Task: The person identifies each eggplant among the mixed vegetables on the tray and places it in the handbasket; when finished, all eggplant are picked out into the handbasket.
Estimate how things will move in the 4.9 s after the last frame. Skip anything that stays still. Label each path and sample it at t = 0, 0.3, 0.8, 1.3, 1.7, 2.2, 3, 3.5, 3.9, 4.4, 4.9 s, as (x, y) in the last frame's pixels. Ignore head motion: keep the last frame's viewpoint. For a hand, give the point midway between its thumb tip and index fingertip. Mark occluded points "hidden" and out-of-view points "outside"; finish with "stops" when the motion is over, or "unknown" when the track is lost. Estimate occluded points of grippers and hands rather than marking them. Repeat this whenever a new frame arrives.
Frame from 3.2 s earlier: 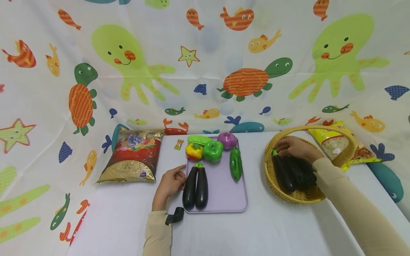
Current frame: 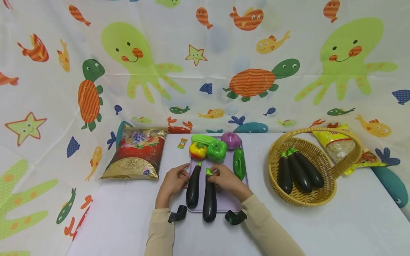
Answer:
dark purple eggplant: (210, 198) (213, 199) (229, 204) (258, 202) (281, 196) (288, 172) (282, 172) stops
right hand: (205, 177) (211, 179) (228, 178) (257, 171) (283, 167) (287, 149) (278, 152) stops

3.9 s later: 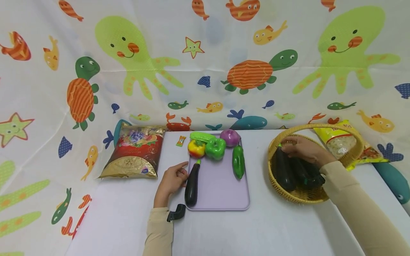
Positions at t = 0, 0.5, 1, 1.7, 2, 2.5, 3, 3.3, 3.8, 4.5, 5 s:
dark purple eggplant: (192, 184) (192, 184) (192, 184) (192, 184) (192, 184) (192, 184) (192, 184) (195, 187) (199, 189) (202, 192) (202, 194)
right hand: (277, 147) (278, 148) (277, 147) (288, 151) (275, 174) (205, 182) (194, 167) (196, 169) (206, 173) (212, 177) (210, 178)

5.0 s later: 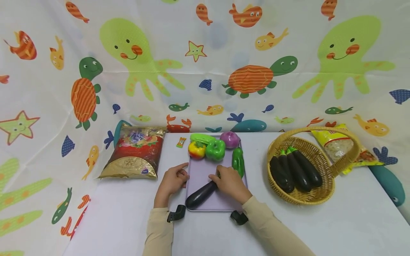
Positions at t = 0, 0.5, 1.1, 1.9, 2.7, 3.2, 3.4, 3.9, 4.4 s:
dark purple eggplant: (202, 195) (206, 196) (209, 198) (292, 192) (300, 170) (297, 170) stops
right hand: (210, 179) (216, 176) (219, 177) (290, 159) (293, 143) (288, 147) (287, 147) stops

